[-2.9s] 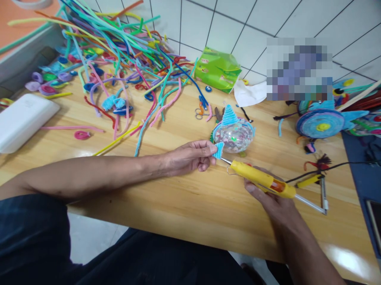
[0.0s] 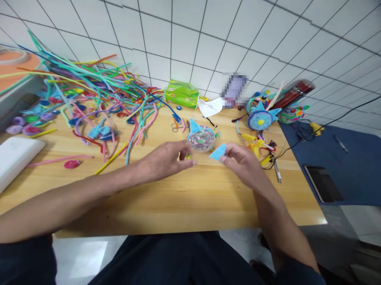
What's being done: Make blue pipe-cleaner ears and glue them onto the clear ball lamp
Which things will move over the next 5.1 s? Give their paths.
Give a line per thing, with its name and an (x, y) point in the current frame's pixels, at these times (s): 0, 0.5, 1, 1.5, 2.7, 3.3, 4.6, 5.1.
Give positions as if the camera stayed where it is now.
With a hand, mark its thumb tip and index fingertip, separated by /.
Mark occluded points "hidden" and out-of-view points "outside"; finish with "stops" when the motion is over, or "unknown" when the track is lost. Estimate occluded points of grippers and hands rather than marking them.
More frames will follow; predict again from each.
blue pipe-cleaner ear: (218, 153) (217, 125) (216, 127) (215, 128) (215, 129) (217, 129) (220, 151) (220, 152)
left hand: (196, 163)/(190, 157) (203, 150)/(193, 123) (202, 149)/(196, 130) (202, 150)/(196, 130) (201, 152)/(196, 130) (201, 153)/(196, 132) (198, 156)/(197, 130) (198, 157)/(197, 131)
right hand: (218, 157)/(220, 158) (215, 129)/(222, 131) (214, 130)/(217, 130) (213, 131)/(217, 132) (215, 131)/(219, 134) (213, 131)/(217, 134) (217, 153)/(216, 146) (219, 150)/(216, 148)

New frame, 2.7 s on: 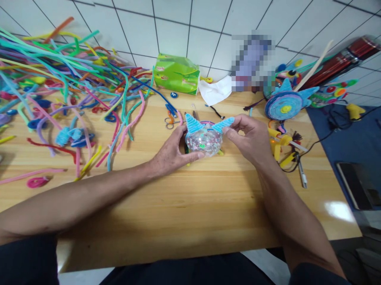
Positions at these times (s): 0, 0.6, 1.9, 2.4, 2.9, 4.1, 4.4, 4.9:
blue pipe-cleaner ear: (223, 125) (225, 125) (230, 163) (230, 165) (231, 164) (222, 129) (220, 125) (222, 125)
left hand: (203, 157)/(196, 127) (204, 159)/(197, 129) (198, 169)/(195, 135) (198, 170)/(195, 136) (199, 168)/(196, 135) (207, 161)/(199, 131) stops
right hand: (223, 128)/(229, 133) (220, 128)/(225, 133) (226, 163)/(226, 157) (229, 160)/(225, 161) (228, 162)/(226, 156) (223, 131)/(222, 128) (218, 125)/(217, 130) (215, 127)/(216, 132)

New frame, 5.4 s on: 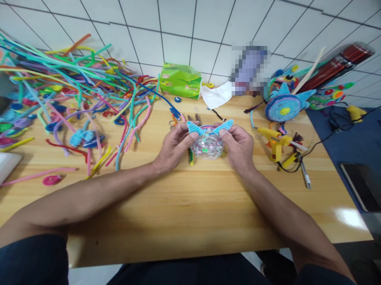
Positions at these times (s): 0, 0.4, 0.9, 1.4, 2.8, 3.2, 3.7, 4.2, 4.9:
left hand: (198, 136)/(197, 129) (197, 134)/(192, 121) (217, 126)/(214, 122) (214, 124)/(214, 127) (209, 125)/(209, 131) (209, 126)/(208, 130) (207, 126)/(206, 131) (209, 128)/(207, 133) (207, 128)/(206, 134)
right hand: (218, 130)/(219, 133) (218, 130)/(218, 132) (226, 132)/(226, 131) (224, 135)/(225, 135) (223, 138)/(223, 140) (215, 141)/(218, 135) (213, 141)/(218, 136) (220, 136)/(220, 140) (219, 137)/(219, 142)

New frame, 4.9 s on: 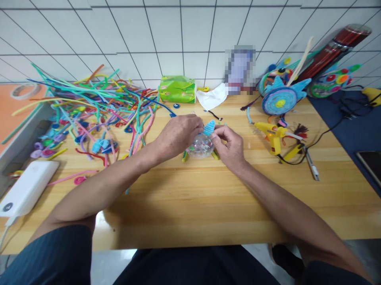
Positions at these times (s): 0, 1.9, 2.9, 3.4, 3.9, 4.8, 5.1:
blue pipe-cleaner ear: (209, 128) (217, 125) (212, 120) stops
clear ball lamp with pipe-cleaner trim: (201, 144) (203, 140) (200, 136) stops
left hand: (200, 127)/(200, 133) (205, 154)/(197, 129) (205, 149)/(197, 123) (205, 149)/(196, 123) unknown
right hand: (212, 135)/(212, 139) (212, 146)/(212, 139) (212, 120)/(215, 124) (213, 118)/(215, 122) (212, 117)/(214, 120) (207, 133)/(211, 121) (205, 134)/(210, 122)

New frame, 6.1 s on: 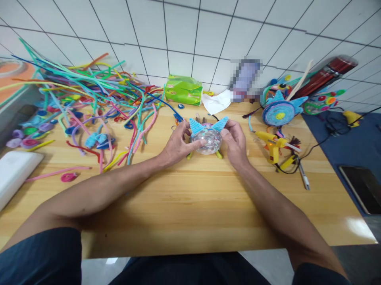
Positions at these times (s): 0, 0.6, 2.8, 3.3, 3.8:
left hand: (206, 142)/(195, 134) (197, 132)/(193, 130) (207, 152)/(203, 128) stops
right hand: (220, 130)/(219, 124) (219, 128)/(220, 131) (200, 168)/(199, 172) (180, 174)/(181, 179) (175, 196)/(178, 204)

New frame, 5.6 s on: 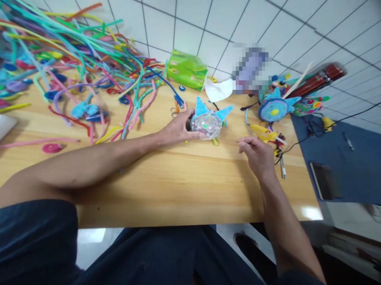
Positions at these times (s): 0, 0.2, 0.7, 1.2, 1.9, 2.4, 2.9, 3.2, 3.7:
right hand: (238, 142)/(237, 145) (252, 129)/(252, 140) (235, 137)/(235, 141) (227, 157)/(226, 143) (225, 161)/(227, 144) (219, 167)/(223, 147) (222, 163)/(226, 144) (214, 163)/(218, 142) (210, 176)/(215, 152)

